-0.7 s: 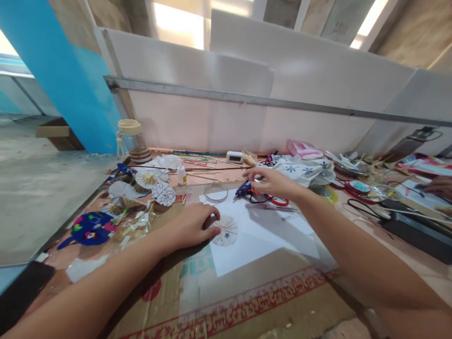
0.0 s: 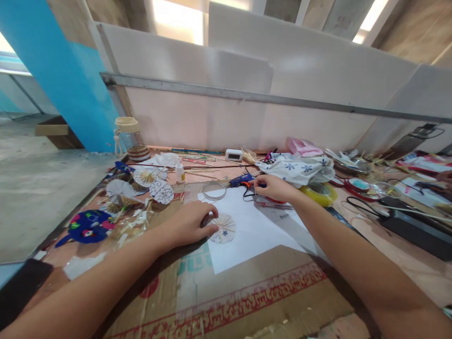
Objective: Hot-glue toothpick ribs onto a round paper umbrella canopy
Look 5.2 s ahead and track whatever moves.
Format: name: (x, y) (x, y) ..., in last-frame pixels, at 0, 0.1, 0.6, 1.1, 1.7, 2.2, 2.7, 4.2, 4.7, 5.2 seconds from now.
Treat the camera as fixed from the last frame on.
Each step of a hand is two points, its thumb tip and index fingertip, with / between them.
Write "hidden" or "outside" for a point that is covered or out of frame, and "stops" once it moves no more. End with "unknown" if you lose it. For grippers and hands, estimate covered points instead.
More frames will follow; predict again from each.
wooden toothpick: hidden hidden (236, 226) (231, 234) stops
left hand: (217, 227)/(216, 220) (216, 227)/(216, 220) (219, 228)/(218, 221) (222, 232)/(223, 222) (221, 231)/(225, 222) (221, 231)/(224, 223) (224, 238)/(225, 222) stops
right hand: (256, 192)/(258, 191) (255, 189)/(257, 188) (238, 220)/(237, 217) (233, 232)/(231, 230) (232, 231)/(230, 232) (231, 232)/(229, 234) (232, 233)/(230, 234) (226, 232)/(223, 232) (225, 232)/(226, 233) (228, 229)/(230, 231)

